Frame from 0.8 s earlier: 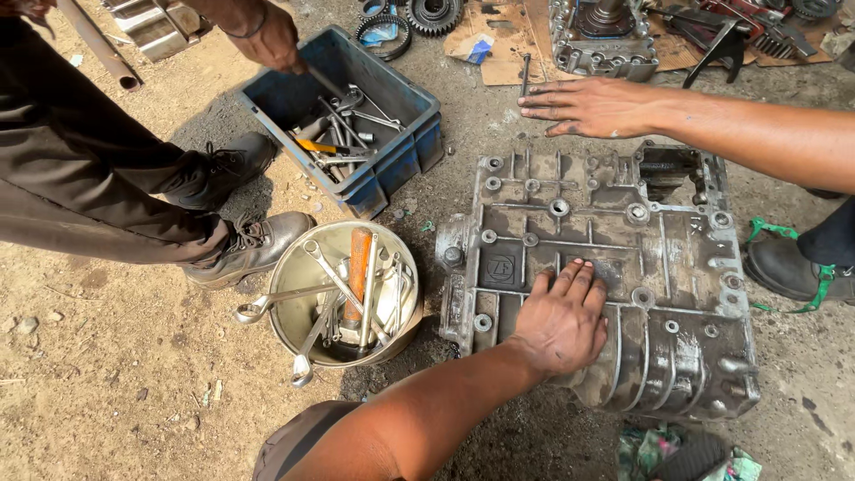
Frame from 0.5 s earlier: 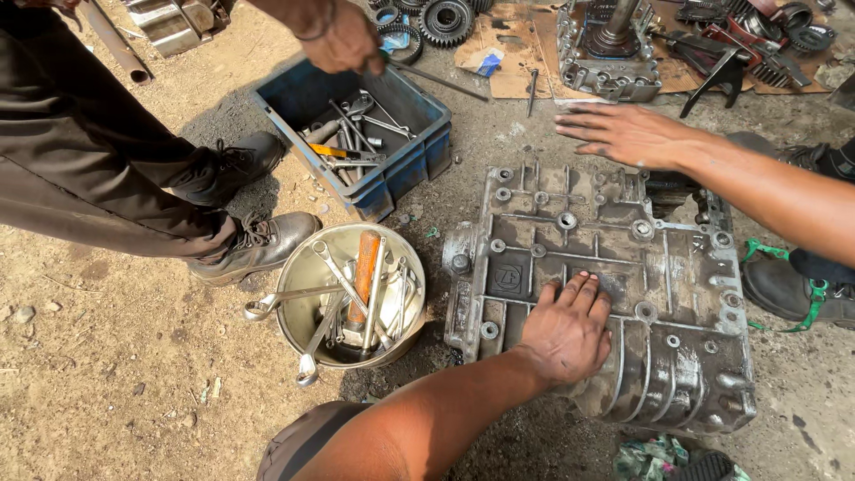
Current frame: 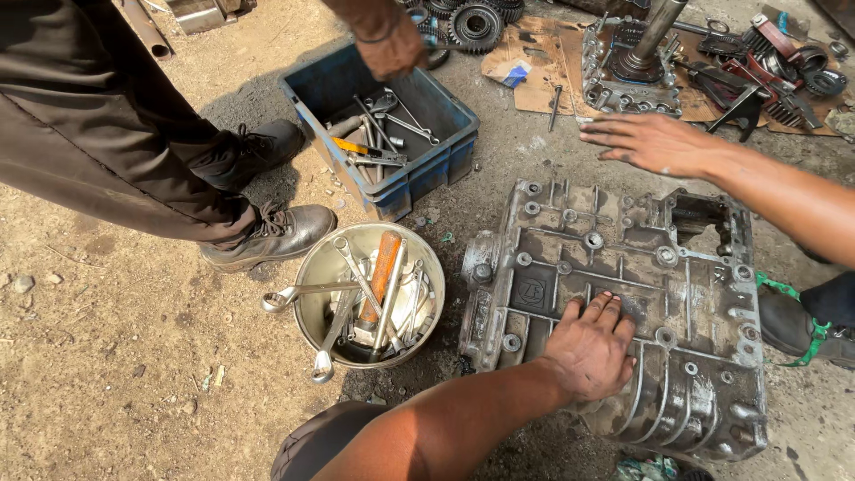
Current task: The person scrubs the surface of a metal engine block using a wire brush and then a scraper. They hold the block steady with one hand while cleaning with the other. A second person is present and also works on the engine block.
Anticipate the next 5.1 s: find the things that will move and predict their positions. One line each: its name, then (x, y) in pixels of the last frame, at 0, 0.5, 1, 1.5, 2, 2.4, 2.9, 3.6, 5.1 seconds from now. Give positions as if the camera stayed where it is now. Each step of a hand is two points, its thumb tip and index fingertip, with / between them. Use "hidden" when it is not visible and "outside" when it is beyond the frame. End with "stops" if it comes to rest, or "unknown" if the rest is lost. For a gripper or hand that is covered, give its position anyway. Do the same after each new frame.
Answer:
yellow hacksaw blade scraper: (353, 147) (353, 147) (353, 147) (353, 147) (353, 147) hidden hidden hidden (672, 289)
left hand: (628, 361)/(617, 322) (523, 207)/(499, 189) (413, 184)/(397, 186) (453, 178)/(419, 157) (526, 191)/(512, 182) (545, 203)/(532, 187) (599, 267)/(588, 235) (605, 300)/(597, 259) (692, 422)/(677, 412)
right hand: (618, 151)/(593, 133) (700, 201)/(675, 178) (675, 267)/(673, 235) (610, 324)/(641, 321) (599, 322)/(624, 320) (594, 325)/(617, 322) (602, 324)/(623, 321) (748, 323)/(733, 318) (712, 393)/(728, 409)

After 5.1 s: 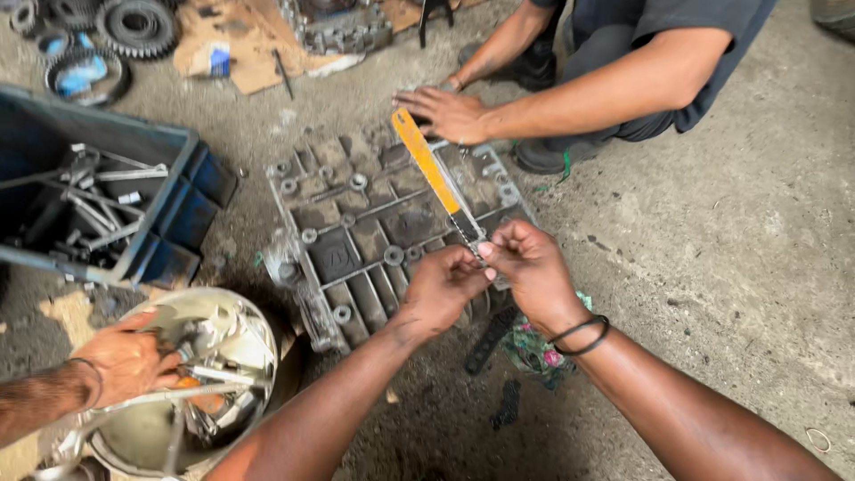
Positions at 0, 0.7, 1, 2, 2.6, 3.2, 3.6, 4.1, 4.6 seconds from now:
yellow hacksaw blade scraper: (438, 184) (587, 319) (590, 337) (570, 296) (587, 275) (566, 279) (568, 274) (566, 221) (553, 276)
left hand: (491, 274)/(481, 274) (506, 327)/(519, 329) (508, 309)/(513, 304) (452, 261)/(438, 221) (455, 263)/(442, 224) (451, 261)/(438, 222) stops
right hand: (483, 247)/(495, 251) (559, 329)/(568, 286) (558, 329)/(541, 296) (568, 303)/(528, 274) (571, 284)/(533, 269) (543, 287)/(521, 264) (513, 265)/(539, 275) (508, 247)/(534, 246) (501, 259)/(530, 273)

